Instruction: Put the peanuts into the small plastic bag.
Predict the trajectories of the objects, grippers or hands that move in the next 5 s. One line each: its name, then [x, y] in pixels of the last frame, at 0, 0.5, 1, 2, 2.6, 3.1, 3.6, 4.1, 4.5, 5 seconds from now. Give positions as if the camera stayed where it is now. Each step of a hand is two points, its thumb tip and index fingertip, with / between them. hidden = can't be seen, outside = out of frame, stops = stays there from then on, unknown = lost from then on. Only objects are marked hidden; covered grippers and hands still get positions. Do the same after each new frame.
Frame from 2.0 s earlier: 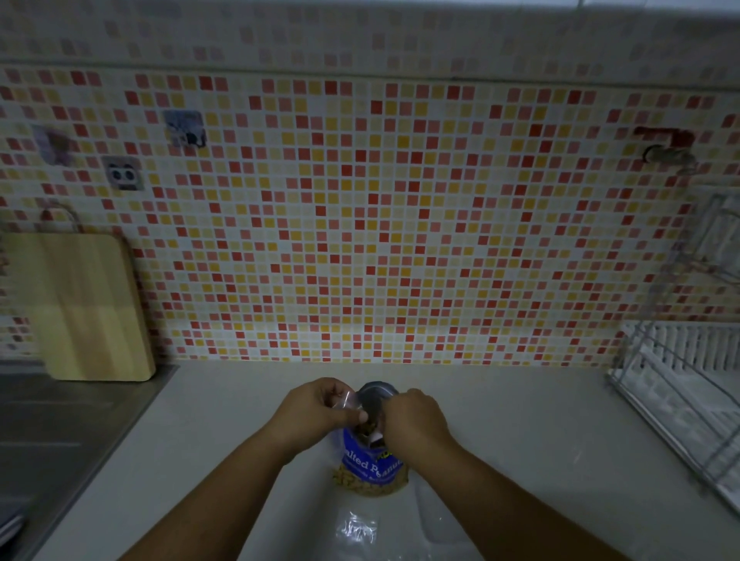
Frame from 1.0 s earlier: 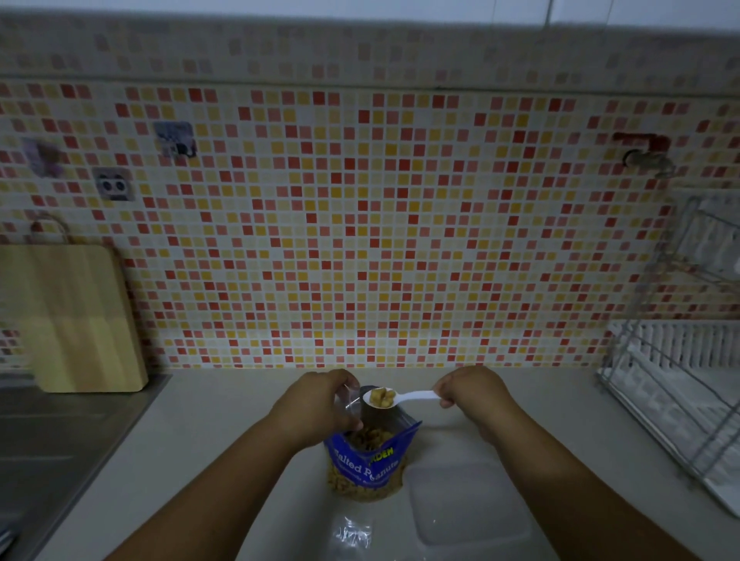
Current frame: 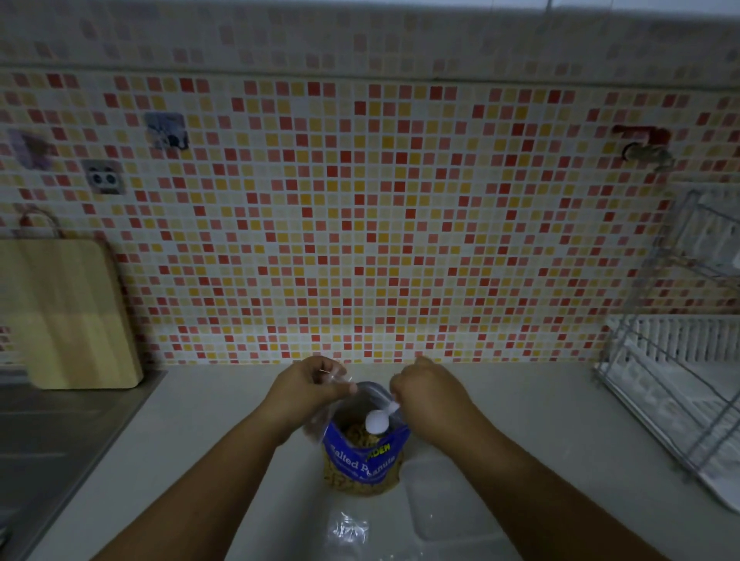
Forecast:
white plastic spoon: [385, 414] [367, 432] [390, 412] [365, 434] [399, 401] [399, 393] [379, 387] [396, 376] [398, 398] [400, 425]
small clear zip bag: [326, 400] [324, 406] [317, 401] [323, 407] [327, 399] [353, 397] [360, 396] [335, 389] [335, 408] [372, 515]
left hand: [354, 386]/[346, 373] [354, 394]/[346, 381] [344, 393]/[337, 371] [348, 397]/[342, 377] [352, 398]/[345, 368] [373, 416]/[369, 381] [381, 405]/[375, 380] [349, 366]/[344, 353] [353, 375]/[343, 363] [372, 486]/[368, 467]
right hand: [401, 396]/[396, 390] [389, 419]/[396, 420] [428, 415]/[432, 413] [372, 421]/[386, 421] [441, 406]/[443, 407] [442, 388]/[446, 391] [390, 359]/[383, 368] [424, 376]/[422, 377] [358, 405]/[363, 395] [376, 500]/[388, 508]

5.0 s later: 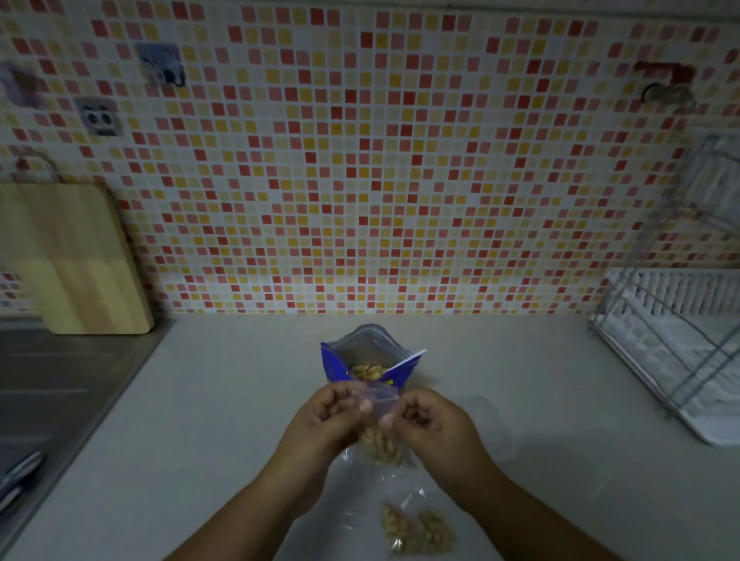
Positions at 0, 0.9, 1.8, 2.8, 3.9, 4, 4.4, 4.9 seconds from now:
white plastic spoon: [402, 362] [402, 362] [402, 362] hidden [395, 342] [393, 344] [385, 352] [376, 362]
small clear zip bag: [379, 426] [369, 509] [366, 510] hidden hidden hidden hidden hidden
small clear zip bag: [350, 486] [356, 457] [359, 439] [374, 354] [354, 323] [351, 325] [346, 332] [345, 335]
left hand: [377, 407]/[374, 393] [354, 465]/[341, 440] [338, 433]/[344, 433] [406, 389]/[390, 317] [370, 340]/[368, 314] [365, 342]/[365, 318] [359, 348]/[357, 328] [360, 350]/[358, 330]
right hand: [381, 421]/[392, 426] [392, 504]/[397, 517] [384, 449]/[389, 433] [396, 347]/[387, 341] [391, 319]/[390, 326] [391, 350]/[406, 343] [395, 350]/[399, 327] [398, 353]/[397, 344]

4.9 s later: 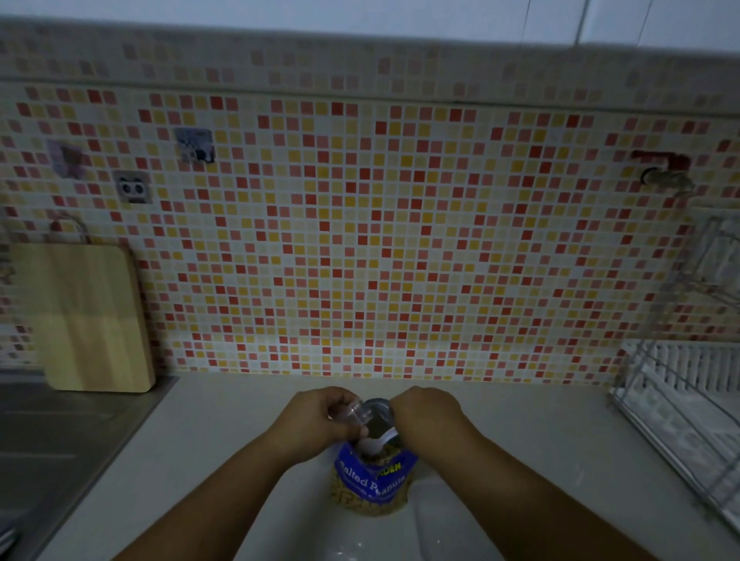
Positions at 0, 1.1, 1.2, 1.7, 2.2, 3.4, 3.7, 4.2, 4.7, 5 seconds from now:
white plastic spoon: [383, 440] [380, 441] [383, 435] [415, 416] [407, 427] [384, 455] [374, 455] [393, 433] [420, 415] [412, 422]
small clear zip bag: [351, 416] [343, 413] [340, 408] [352, 420] [369, 429] [347, 407] [349, 410] [334, 405] [355, 419] [367, 420]
left hand: [366, 431]/[364, 407] [358, 413]/[358, 400] [356, 408]/[355, 394] [362, 436]/[363, 399] [374, 447]/[373, 412] [374, 406]/[365, 391] [373, 413]/[366, 394] [359, 410]/[355, 382] [364, 439]/[368, 402] [374, 441]/[378, 406]
right hand: [406, 433]/[405, 421] [412, 436]/[420, 447] [417, 438]/[426, 443] [456, 416]/[462, 415] [445, 426]/[445, 423] [385, 449]/[395, 429] [374, 452]/[396, 433] [429, 434]/[431, 439] [462, 418]/[466, 414] [453, 423]/[454, 420]

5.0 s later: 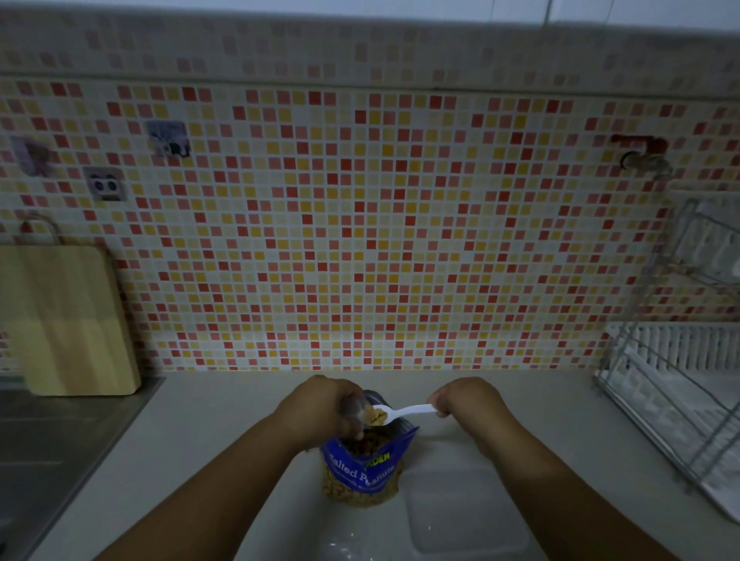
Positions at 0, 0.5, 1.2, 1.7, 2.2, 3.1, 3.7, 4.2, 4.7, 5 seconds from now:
white plastic spoon: [400, 412] [389, 398] [390, 387] [386, 448] stops
small clear zip bag: [355, 412] [363, 410] [331, 403] [320, 478] outside outside outside outside stops
small clear zip bag: [339, 551] [339, 551] [339, 551] hidden hidden outside [300, 511] [333, 551] [366, 518] [372, 497]
left hand: [362, 433]/[365, 398] [379, 426]/[376, 391] [350, 385]/[345, 365] [342, 434]/[334, 414] [343, 525]/[354, 529] outside/[336, 521] [286, 521]/[293, 509] [321, 554]/[323, 551] [374, 532]/[358, 533] [389, 509]/[360, 496]
right hand: [440, 411]/[442, 409] [417, 383]/[408, 394] [423, 383]/[415, 383] [339, 476]/[343, 455] outside outside outside [343, 553]/[339, 526] [379, 501]/[377, 502] [378, 491]/[382, 475]

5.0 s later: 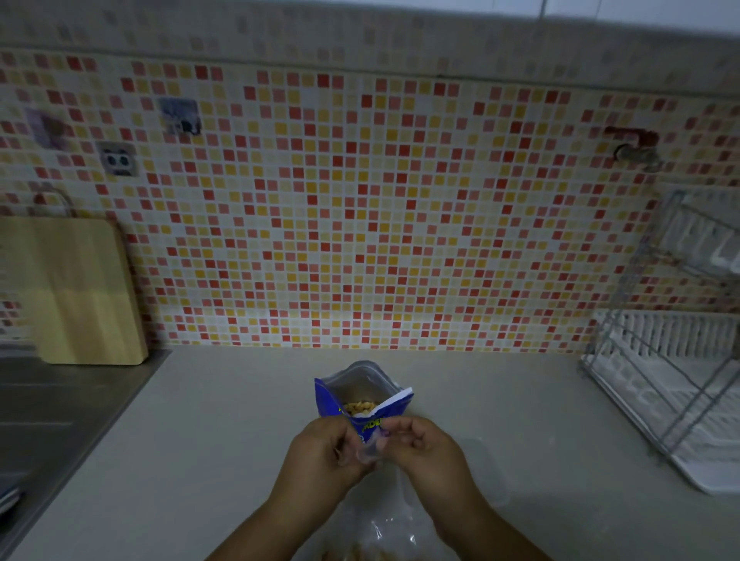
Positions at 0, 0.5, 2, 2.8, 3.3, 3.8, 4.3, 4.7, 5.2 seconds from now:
white plastic spoon: [388, 403] hidden [367, 400] [374, 395] [398, 384] [397, 383] [391, 375] [399, 331] [373, 406]
small clear zip bag: [370, 448] [371, 422] [333, 384] [321, 358] [344, 375] [363, 381] [372, 379] [347, 368] [332, 365]
left hand: [385, 457]/[359, 447] [400, 449]/[402, 387] [353, 384]/[343, 370] [342, 365]/[330, 348] [349, 389]/[356, 353] [366, 402]/[371, 364] [387, 397]/[384, 372] [370, 361]/[364, 345] [347, 346]/[348, 337]
right hand: [375, 443]/[380, 430] [393, 412]/[389, 410] [382, 396]/[380, 385] [410, 399]/[409, 403] [443, 390]/[445, 387] [440, 377]/[431, 377] [416, 355]/[403, 367] [446, 330]/[436, 326] [377, 431]/[385, 415]

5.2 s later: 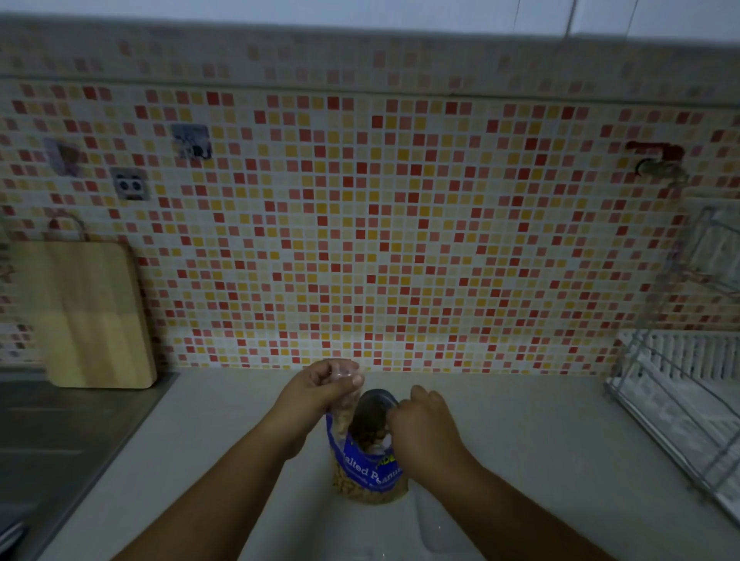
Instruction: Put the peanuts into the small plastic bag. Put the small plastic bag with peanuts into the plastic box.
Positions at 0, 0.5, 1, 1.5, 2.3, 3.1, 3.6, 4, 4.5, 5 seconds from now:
white plastic spoon: [387, 441] [377, 432] [406, 412] [423, 401] [412, 369] [406, 437] stops
small clear zip bag: [343, 398] [338, 407] [335, 402] [379, 403] [353, 395] [335, 537] outside [338, 539] [361, 527] [358, 527]
left hand: [360, 377]/[361, 366] [352, 383]/[352, 372] [360, 400]/[355, 376] [392, 422]/[389, 390] [368, 377]/[363, 361] [362, 518]/[345, 499] [306, 549]/[318, 545] [321, 512]/[324, 510] [355, 495]/[359, 500] [345, 494]/[344, 499]
right hand: [392, 468]/[400, 450] [412, 418]/[407, 426] [453, 426]/[451, 416] [469, 408]/[466, 401] [454, 348]/[444, 354] [332, 556]/[343, 540] outside [348, 525]/[349, 516] [360, 498]/[367, 484] [379, 503]/[384, 495]

